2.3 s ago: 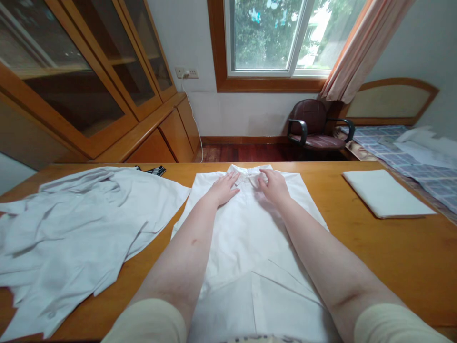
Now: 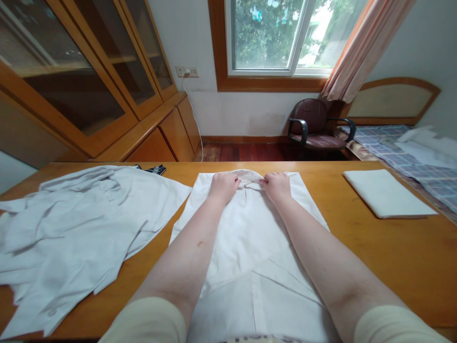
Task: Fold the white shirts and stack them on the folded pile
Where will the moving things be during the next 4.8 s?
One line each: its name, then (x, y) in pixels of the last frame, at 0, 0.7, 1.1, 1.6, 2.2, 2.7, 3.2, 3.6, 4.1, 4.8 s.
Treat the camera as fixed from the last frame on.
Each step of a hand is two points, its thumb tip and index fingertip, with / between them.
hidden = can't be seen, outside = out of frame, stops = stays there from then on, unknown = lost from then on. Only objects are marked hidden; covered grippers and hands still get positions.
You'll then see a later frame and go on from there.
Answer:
left hand: (240, 180)/(237, 184) (235, 181)/(241, 179) (232, 177)/(234, 178) (231, 177)/(234, 176) (240, 183)/(239, 175) (238, 182)/(230, 178) (248, 189)/(247, 177) (243, 188)/(242, 175) (240, 187)/(242, 180) (238, 187)/(240, 188)
right hand: (261, 180)/(264, 183) (265, 180)/(257, 180) (264, 179)/(262, 178) (265, 179)/(260, 179) (250, 186)/(254, 176) (250, 187)/(253, 177) (252, 184)/(257, 176) (267, 176)/(266, 170) (254, 187)/(256, 180) (260, 187)/(260, 188)

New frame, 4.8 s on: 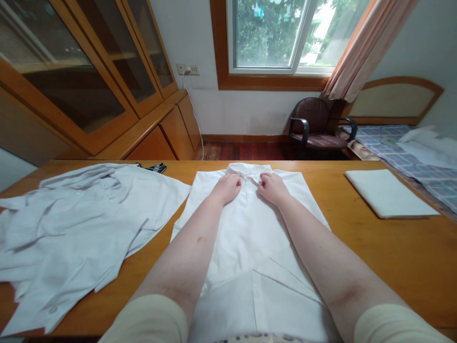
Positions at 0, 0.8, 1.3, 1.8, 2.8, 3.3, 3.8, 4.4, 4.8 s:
left hand: (239, 186)/(241, 186) (238, 181)/(239, 182) (232, 180)/(222, 173) (230, 179)/(221, 170) (241, 185)/(241, 177) (245, 191)/(247, 180) (240, 183)/(243, 179) (231, 165)/(230, 166) (237, 169)/(237, 168)
right hand: (262, 186)/(261, 187) (257, 183)/(259, 187) (270, 178)/(276, 176) (266, 180)/(278, 171) (264, 179)/(264, 177) (256, 184)/(255, 184) (245, 196)/(243, 180) (245, 197)/(241, 184) (244, 196)/(241, 183)

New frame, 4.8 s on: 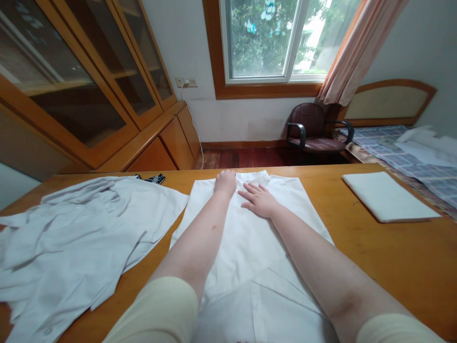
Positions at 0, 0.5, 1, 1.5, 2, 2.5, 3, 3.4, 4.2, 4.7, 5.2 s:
left hand: (234, 177)/(234, 176) (242, 183)/(238, 173) (254, 192)/(256, 180) (251, 188)/(252, 177) (221, 181)/(223, 175) (224, 179)/(225, 177) (219, 179)/(222, 176) (224, 180)/(223, 177) (227, 180)/(225, 179) (224, 181)/(222, 182) (226, 179)/(220, 184)
right hand: (242, 204)/(239, 191) (243, 202)/(241, 191) (257, 187)/(260, 178) (257, 187)/(262, 177) (265, 182)/(265, 177) (273, 178)/(272, 176) (270, 180)/(269, 176) (269, 180)/(269, 176) (265, 182)/(264, 178) stops

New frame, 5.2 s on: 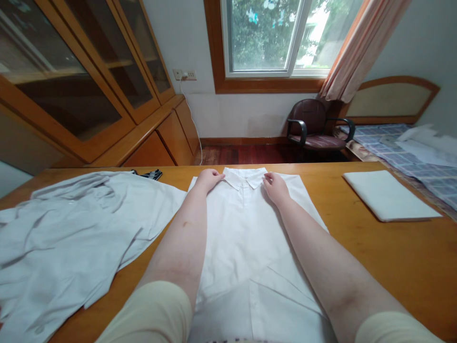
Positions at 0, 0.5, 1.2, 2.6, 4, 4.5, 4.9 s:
left hand: (225, 176)/(219, 181) (224, 172)/(225, 166) (228, 171)/(228, 166) (214, 170)/(213, 167) (223, 169)/(227, 163) (242, 182)/(234, 169) unknown
right hand: (265, 179)/(264, 177) (263, 181)/(263, 174) (255, 185)/(255, 179) (256, 185)/(264, 173) (257, 186)/(263, 173) (257, 184)/(266, 172) (260, 178)/(268, 168)

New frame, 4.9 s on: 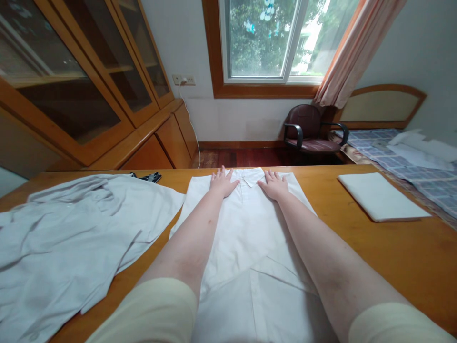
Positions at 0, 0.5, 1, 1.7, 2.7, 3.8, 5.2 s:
white collared shirt: (248, 251) (248, 245) (249, 243) (250, 246) (254, 243) (255, 246) (257, 245)

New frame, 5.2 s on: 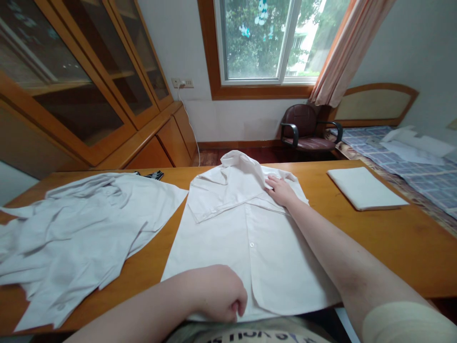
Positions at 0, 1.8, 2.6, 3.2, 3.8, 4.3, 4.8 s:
white collared shirt: (251, 232) (251, 235) (251, 236) (250, 240) stops
left hand: (235, 313)/(242, 315) (196, 195)/(196, 196) (192, 201)/(195, 193) (190, 213)/(189, 207) (190, 220)/(182, 215) (201, 199)/(200, 193) (213, 219)/(211, 197)

